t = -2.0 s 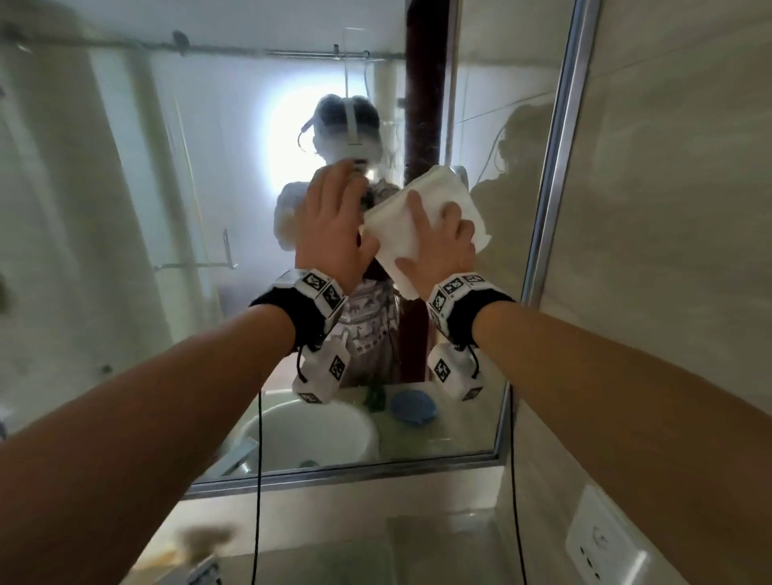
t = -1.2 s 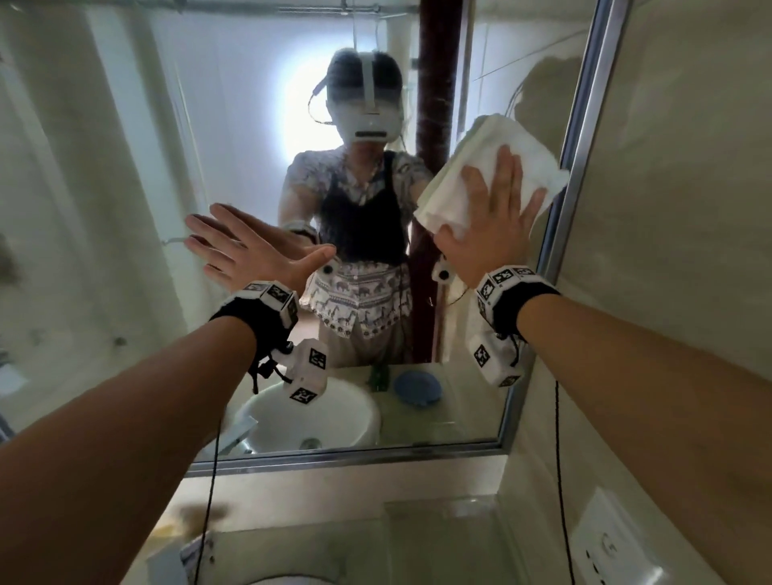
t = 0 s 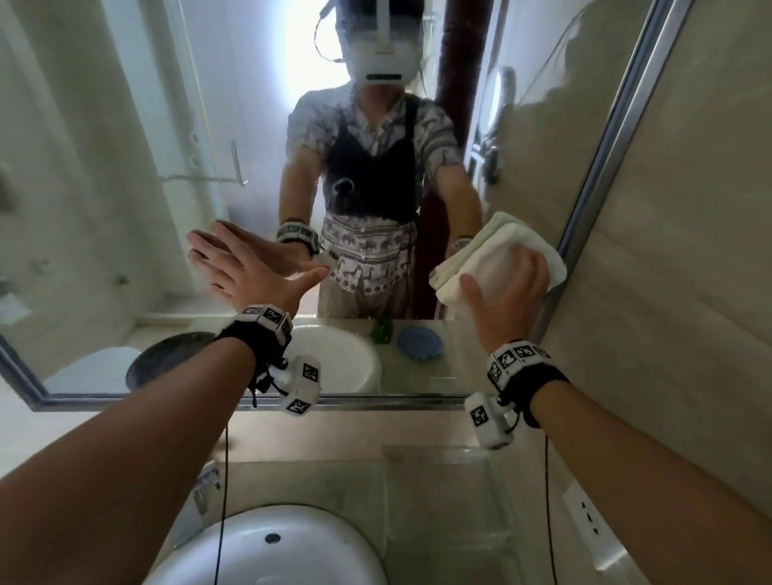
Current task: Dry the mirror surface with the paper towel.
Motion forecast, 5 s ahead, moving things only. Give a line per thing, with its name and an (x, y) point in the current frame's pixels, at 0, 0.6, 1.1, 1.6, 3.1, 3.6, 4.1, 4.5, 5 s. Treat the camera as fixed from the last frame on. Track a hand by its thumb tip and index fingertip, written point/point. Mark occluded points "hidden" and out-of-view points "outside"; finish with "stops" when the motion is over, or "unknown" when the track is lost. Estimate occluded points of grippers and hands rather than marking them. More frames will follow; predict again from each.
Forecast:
white folded paper towel: (498, 262) (413, 277) (394, 198) (350, 241) (241, 239) (257, 305) (166, 186) (169, 262) (181, 321)
left hand: (329, 266)/(215, 232) (333, 274)/(220, 233) (281, 292)/(210, 229) (220, 255)/(94, 215) (208, 289)/(115, 230) (135, 303)/(47, 254) (105, 294)/outside (111, 301)/(6, 243) (104, 316)/(9, 249)
right hand: (460, 276)/(517, 248) (379, 323)/(364, 288) (351, 221)/(354, 167) (314, 281)/(301, 238) (190, 279)/(176, 232) (224, 340)/(194, 308) (117, 197)/(126, 144) (128, 292)/(119, 248) (150, 349)/(128, 315)

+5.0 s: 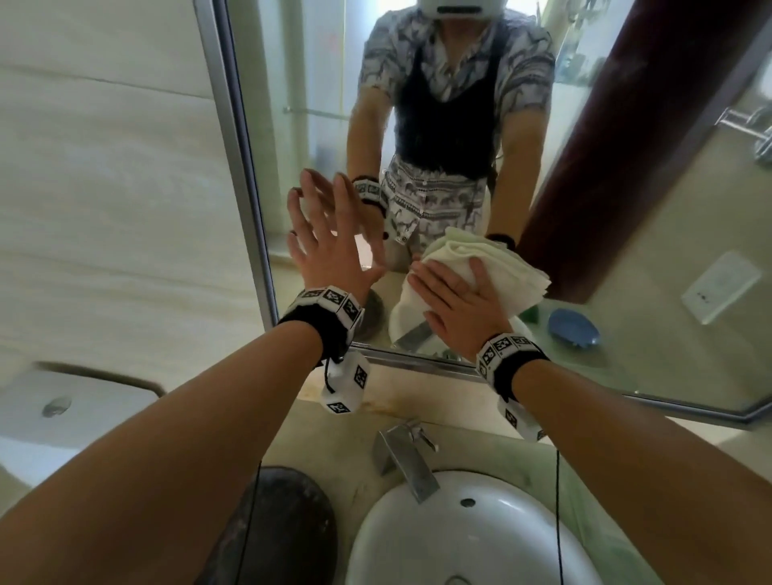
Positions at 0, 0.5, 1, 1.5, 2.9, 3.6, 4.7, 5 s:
white folded paper towel: (470, 287) (470, 174) (415, 239) (396, 277) (318, 269) (323, 350) (322, 390) (346, 414)
left hand: (392, 269)/(333, 186) (292, 265)/(271, 165) (275, 262)/(247, 168) (276, 268)/(246, 171) (273, 233)/(233, 165) (268, 279)/(237, 174) (250, 296)/(242, 209) (350, 385)/(341, 337)
right hand: (427, 310)/(413, 272) (411, 191)/(437, 120) (362, 272)/(357, 220) (367, 311)/(334, 272) (272, 285)/(275, 244) (293, 377)/(285, 335) (363, 373)/(347, 356) (398, 379)/(376, 358)

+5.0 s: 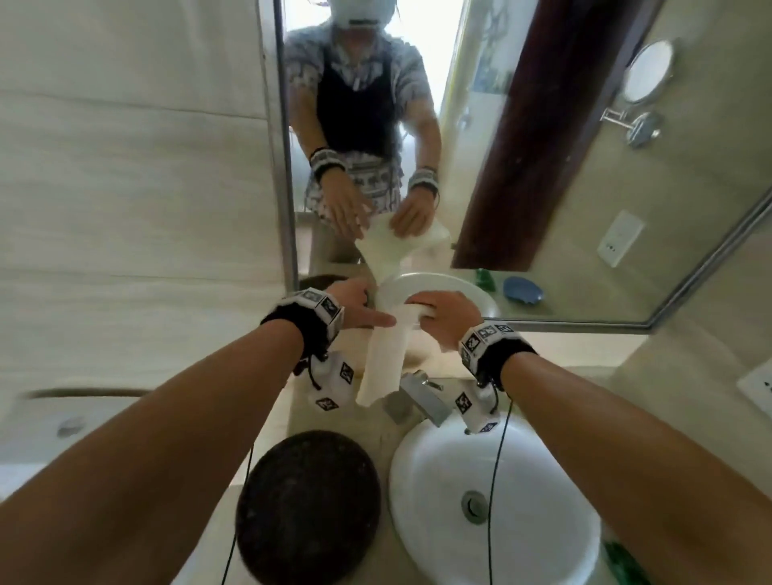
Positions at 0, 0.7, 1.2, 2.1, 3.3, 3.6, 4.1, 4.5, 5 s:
white folded paper towel: (388, 350) (622, 401) (677, 348) (677, 277) (633, 302) (646, 269) (593, 304) (603, 286) (582, 273)
left hand: (397, 320)/(375, 294) (623, 368)/(600, 369) (680, 316)/(655, 311) (573, 300)/(582, 247) (559, 299)/(586, 254) (562, 304)/(569, 263) (525, 292)/(467, 275) (530, 294)/(465, 280) (529, 294)/(464, 283)
right hand: (424, 316)/(404, 305) (623, 417)/(620, 375) (678, 348)/(692, 327) (641, 287)/(660, 268) (624, 300)/(647, 290) (636, 268)/(656, 252) (577, 317)/(562, 306) (586, 306)/(572, 290) (565, 276)/(562, 258)

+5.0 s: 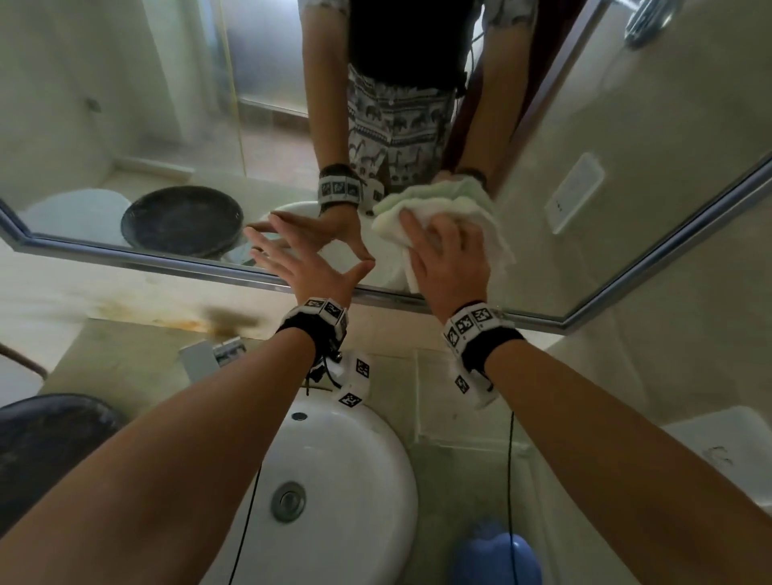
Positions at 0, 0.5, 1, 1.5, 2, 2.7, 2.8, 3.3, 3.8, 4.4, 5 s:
white folded paper towel: (442, 238) (431, 283) (387, 209) (366, 281) (348, 146) (283, 264) (272, 240) (187, 189) (197, 258) (46, 164) (123, 241)
left hand: (374, 256)/(271, 225) (332, 274)/(264, 229) (277, 240)/(169, 213) (284, 244)/(171, 214) (210, 211)/(88, 188) (169, 213)/(46, 191) (159, 215)/(44, 197) (108, 213)/outside (94, 237)/outside (3, 228)/outside (1, 228)/outside
right hand: (419, 238)/(412, 208) (404, 296)/(386, 280) (374, 213)/(350, 183) (342, 296)/(320, 274) (319, 156)/(301, 111) (260, 278)/(233, 260) (245, 256)/(223, 240) (176, 200)/(136, 162) (171, 279)/(150, 251) (15, 174)/outside (103, 258)/(87, 245)

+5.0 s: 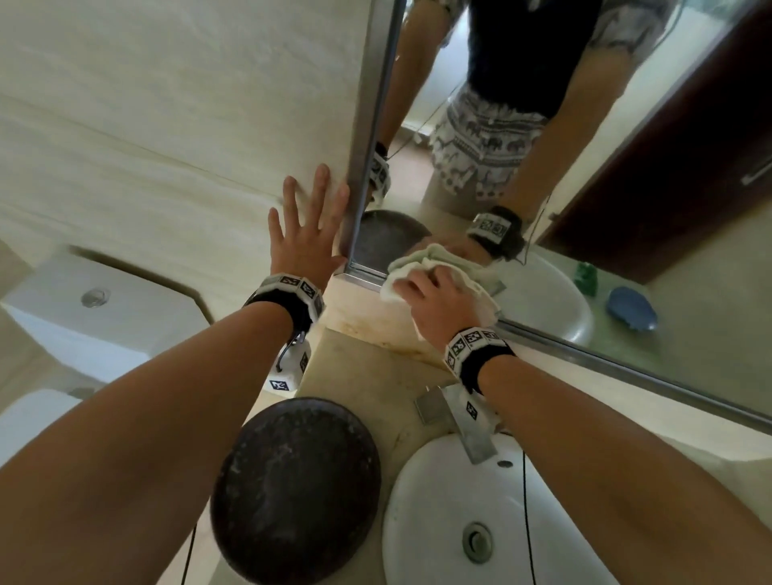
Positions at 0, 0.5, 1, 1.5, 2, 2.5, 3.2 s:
white folded paper towel: (439, 289) (478, 341) (558, 511) outside outside outside (310, 518)
green cleaning cloth: hidden hidden hidden hidden outside outside (392, 522)
left hand: (349, 263)/(335, 184) (389, 310)/(380, 276) (572, 496)/(550, 489) outside outside outside (297, 489)/(298, 474)
right hand: (420, 301)/(405, 286) (479, 333)/(479, 309) (568, 518)/(576, 485) outside outside outside (405, 521)/(393, 501)

